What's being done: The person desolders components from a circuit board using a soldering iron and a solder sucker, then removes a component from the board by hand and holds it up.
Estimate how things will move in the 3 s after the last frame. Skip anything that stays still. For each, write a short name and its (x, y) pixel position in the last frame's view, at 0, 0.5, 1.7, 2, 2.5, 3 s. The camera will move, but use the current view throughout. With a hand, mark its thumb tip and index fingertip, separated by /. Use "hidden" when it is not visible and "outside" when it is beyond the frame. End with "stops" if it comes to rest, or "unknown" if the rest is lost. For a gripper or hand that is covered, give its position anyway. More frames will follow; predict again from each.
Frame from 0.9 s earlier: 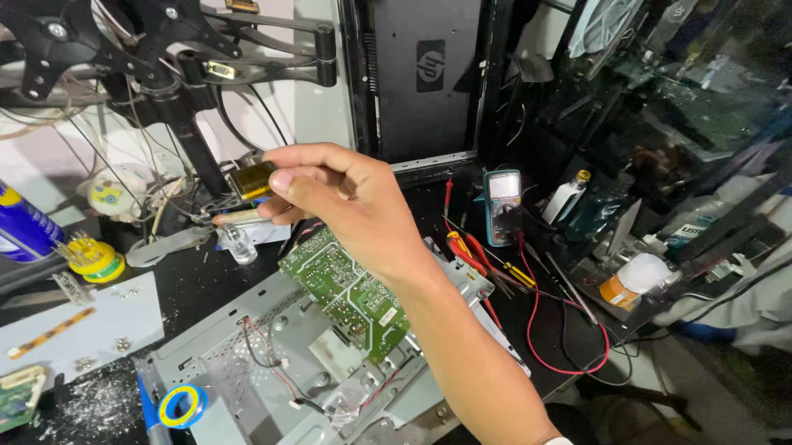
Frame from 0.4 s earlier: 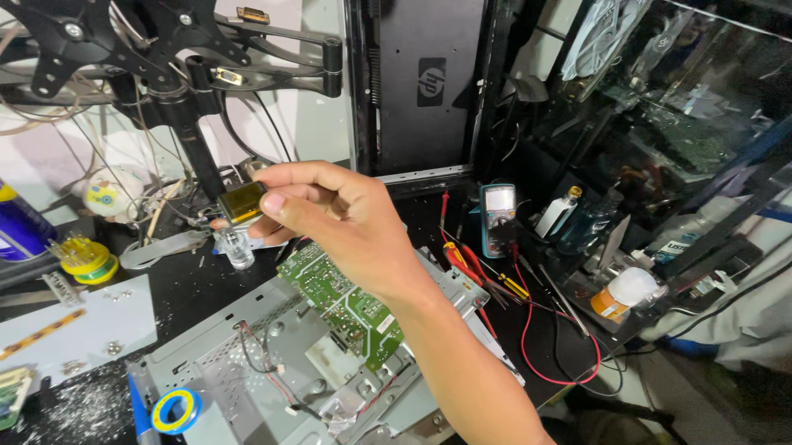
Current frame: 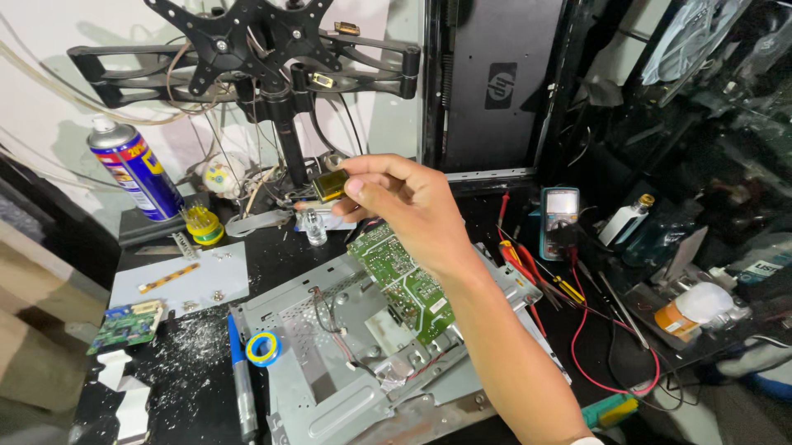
small black and yellow transformer component: (330, 185) (340, 188) (324, 212) (329, 201) (329, 197) (357, 194)
left hand: (371, 268)/(371, 259) (281, 382)/(280, 364) (314, 238)/(305, 205) (316, 224)/(309, 194) (320, 219)/(314, 186) (339, 214)/(339, 186)
right hand: (357, 185)/(343, 171) (364, 191)/(354, 176) (353, 215)/(343, 192) (353, 208)/(343, 184) (352, 206)/(344, 181) (357, 214)/(356, 185)

